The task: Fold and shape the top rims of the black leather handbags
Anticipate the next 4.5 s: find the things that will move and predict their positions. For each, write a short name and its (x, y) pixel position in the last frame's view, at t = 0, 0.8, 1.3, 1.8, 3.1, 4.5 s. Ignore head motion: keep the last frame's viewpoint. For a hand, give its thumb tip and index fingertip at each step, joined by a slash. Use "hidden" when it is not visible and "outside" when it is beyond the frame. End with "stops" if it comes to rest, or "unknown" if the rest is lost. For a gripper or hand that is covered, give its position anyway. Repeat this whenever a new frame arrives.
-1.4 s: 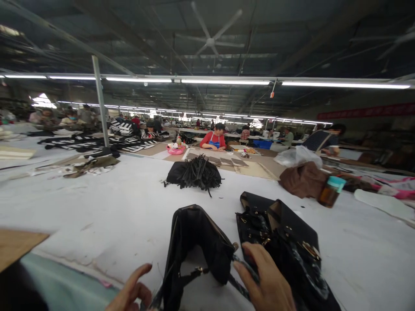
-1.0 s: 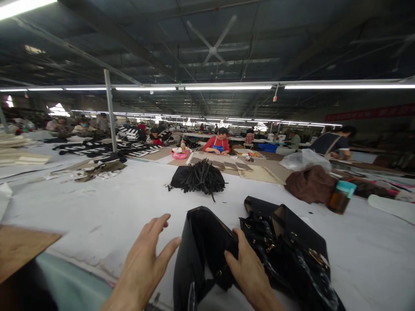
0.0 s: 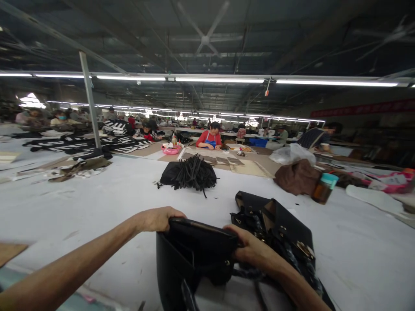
black leather handbag: (195, 261) (206, 263) (208, 269) (207, 273) (201, 274) (192, 279)
left hand: (165, 233)/(186, 231) (179, 237)/(198, 235) (180, 242)/(197, 239) (175, 243)/(195, 242) (173, 244)/(193, 239) (176, 238)/(184, 243)
right hand: (235, 258)/(222, 238) (248, 258)/(235, 234) (242, 250)/(237, 254) unknown

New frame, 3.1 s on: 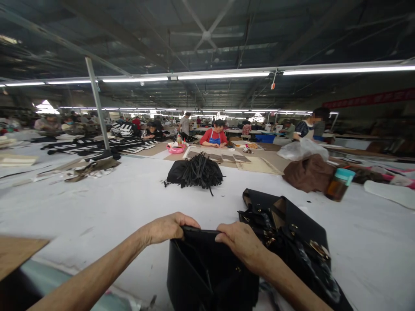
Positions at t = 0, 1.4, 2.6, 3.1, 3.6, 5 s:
black leather handbag: (211, 272) (202, 276) (222, 270) (216, 262) (219, 269) (220, 267)
left hand: (182, 242)/(201, 237) (184, 236)/(193, 241) (180, 236)/(181, 231) (188, 251)/(198, 234) (188, 258)/(197, 239) (190, 230)/(201, 232)
right hand: (216, 235)/(224, 244) (197, 239)/(204, 238) (217, 220)/(221, 224) (241, 232)/(247, 245) (250, 242)/(257, 252) (248, 240)/(255, 248)

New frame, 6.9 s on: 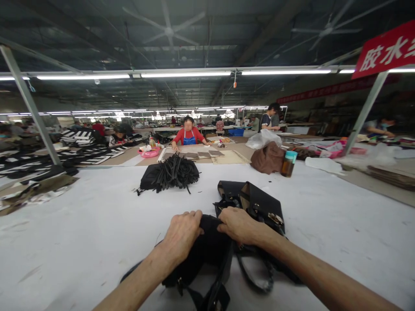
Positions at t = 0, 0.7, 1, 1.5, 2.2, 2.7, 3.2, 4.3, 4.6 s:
black leather handbag: (201, 257) (199, 257) (199, 259) (199, 259) (198, 263) (195, 260) (196, 265) (198, 259) (203, 261)
left hand: (199, 227)/(198, 223) (201, 220)/(199, 224) (200, 220)/(199, 223) (198, 217)/(198, 224) (176, 240)/(177, 249) (175, 228)/(174, 242) (172, 232)/(173, 245) (167, 249)/(165, 267) (169, 267)/(171, 256)
right hand: (221, 229)/(226, 231) (215, 223)/(222, 223) (211, 222)/(212, 221) (207, 217)/(210, 220) (194, 220)/(200, 221) (186, 221)/(193, 221) (179, 231)/(187, 232) (203, 213)/(209, 218) (215, 237)/(221, 241)

